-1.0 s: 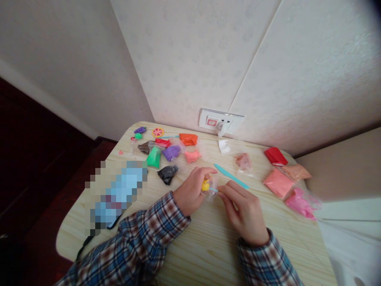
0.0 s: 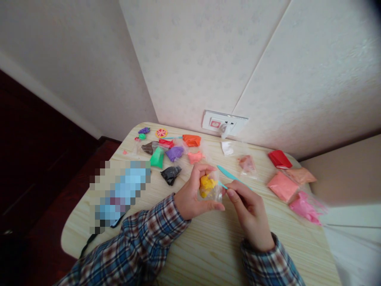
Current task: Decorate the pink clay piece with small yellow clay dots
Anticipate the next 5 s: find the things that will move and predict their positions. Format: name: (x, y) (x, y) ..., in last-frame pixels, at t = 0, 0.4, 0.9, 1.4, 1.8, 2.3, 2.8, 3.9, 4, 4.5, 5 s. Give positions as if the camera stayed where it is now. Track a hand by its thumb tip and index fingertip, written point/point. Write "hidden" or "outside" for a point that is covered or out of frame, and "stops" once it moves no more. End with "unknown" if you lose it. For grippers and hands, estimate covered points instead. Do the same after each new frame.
bag of yellow clay: (208, 186) (208, 189) (211, 190) (210, 194) (202, 185) (204, 188) (197, 167) (231, 166) stops
thin teal sculpting tool: (223, 186) (224, 189) (218, 196) (220, 201) (249, 192) (247, 187) (272, 175) (222, 184) (224, 184) (245, 173) (249, 176)
small yellow clay lump: hidden hidden hidden (214, 196) (254, 190) (245, 181) (274, 167) (214, 178) (215, 176) (203, 164) (205, 161)
left hand: (231, 214)/(213, 173) (227, 214)/(221, 185) (216, 191)/(221, 192) (209, 193)/(218, 194) (200, 178)/(210, 178) (207, 175)/(214, 179) (203, 170)/(201, 155) (225, 186)/(227, 179) (224, 183)/(224, 178) (209, 163)/(209, 164) (212, 169)/(211, 157)
right hand: (226, 189)/(220, 196) (227, 193)/(218, 190) (223, 198)/(217, 206) (220, 200)/(217, 214) (250, 196)/(240, 205) (247, 191)/(237, 195) (272, 180)/(256, 187) (225, 189)/(215, 187) (226, 189)/(217, 188) (247, 179)/(244, 176) (246, 179)/(248, 174)

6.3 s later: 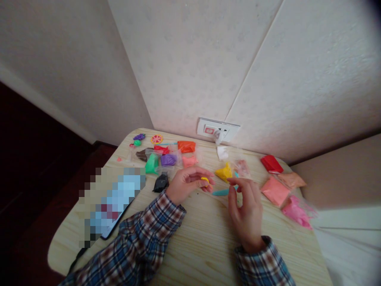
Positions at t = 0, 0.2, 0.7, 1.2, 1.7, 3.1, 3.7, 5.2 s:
small yellow clay lump: (205, 180) (204, 179) (213, 193) (219, 191) (220, 191) (217, 190) (213, 189) (195, 172)
left hand: (215, 182)/(213, 178) (213, 182)/(213, 180) (209, 193)/(215, 181) (219, 192)/(215, 189) (219, 193)/(218, 193) (218, 195)/(222, 188) (216, 191)/(215, 192) (198, 173)/(202, 173)
right hand: (231, 187)/(227, 183) (232, 187)/(227, 182) (213, 197)/(213, 192) (223, 190)/(222, 195) (223, 192)/(223, 200) (219, 192)/(217, 200) (220, 194)/(218, 194) (222, 213)/(219, 216)

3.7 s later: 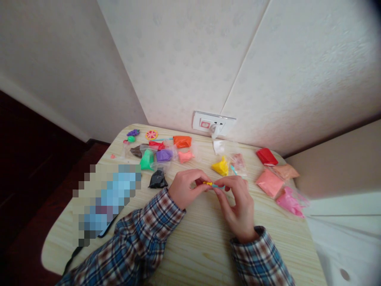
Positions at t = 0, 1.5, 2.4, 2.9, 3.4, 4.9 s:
pink clay piece: (202, 183) (202, 183) (202, 181) (208, 182) (209, 183) (204, 173)
small yellow clay lump: (209, 184) (191, 167) hidden hidden hidden hidden
left hand: (212, 185)/(211, 186) (194, 168)/(198, 167) (207, 189)/(203, 177) (213, 184)/(209, 181) (213, 187)/(215, 182) (209, 176)/(205, 172)
right hand: (215, 187)/(214, 187) (218, 206)/(215, 209) (240, 186)/(236, 187) (216, 180)/(214, 184) (218, 185)/(216, 187) (236, 189)/(234, 190)

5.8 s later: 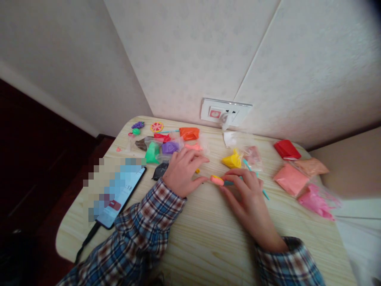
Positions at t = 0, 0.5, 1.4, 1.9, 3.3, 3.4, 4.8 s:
small yellow clay lump: (197, 171) (202, 173) (213, 178) (211, 179) hidden hidden (207, 173)
left hand: (208, 179)/(208, 162) (203, 168)/(204, 168) (218, 181)/(211, 167) (218, 184)/(212, 170) (214, 170)/(214, 175) (211, 171)/(215, 174) (225, 186)/(221, 179)
right hand: (222, 186)/(220, 180) (222, 184)/(218, 177) (216, 179)/(213, 177) (218, 180)/(216, 184) (251, 175)/(244, 182) (255, 176)/(244, 188) (224, 183)/(218, 179)

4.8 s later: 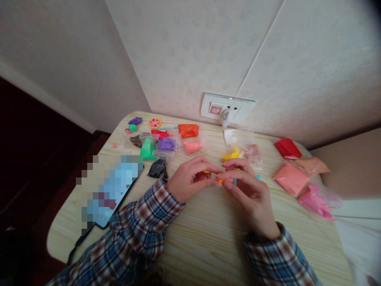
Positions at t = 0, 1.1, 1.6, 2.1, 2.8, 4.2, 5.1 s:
pink clay piece: (224, 180) (223, 180) (223, 180) (221, 174) (217, 166) (217, 171) (217, 171)
left hand: (225, 185)/(221, 177) (226, 185)/(218, 179) (225, 186)/(219, 179) (221, 177)/(220, 174) (213, 176)/(224, 165) (220, 183)/(225, 173) (224, 183)/(226, 175)
right hand: (224, 182)/(218, 178) (223, 180)/(218, 175) (224, 179)/(217, 175) (224, 176)/(223, 171) (222, 180)/(220, 171) (224, 177)/(222, 177) (217, 181)/(215, 179)

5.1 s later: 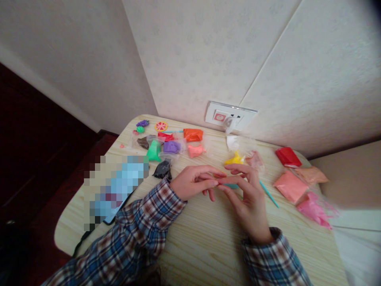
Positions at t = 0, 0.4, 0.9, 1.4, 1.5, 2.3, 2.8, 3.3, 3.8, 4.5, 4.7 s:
left hand: (226, 186)/(228, 179) (224, 178)/(221, 182) (209, 170)/(211, 171) (208, 170)/(211, 170) (208, 170)/(211, 170) (209, 170)/(212, 171) (209, 171)/(212, 171) stops
right hand: (219, 184)/(217, 183) (239, 176)/(236, 177) (247, 173)/(244, 172) (251, 174)/(252, 177) (250, 174)/(252, 178) (232, 176)/(233, 174) (232, 180)/(227, 180) (229, 182)/(230, 183) (224, 185)/(224, 183) (219, 189)/(221, 189) (218, 188)/(222, 183)

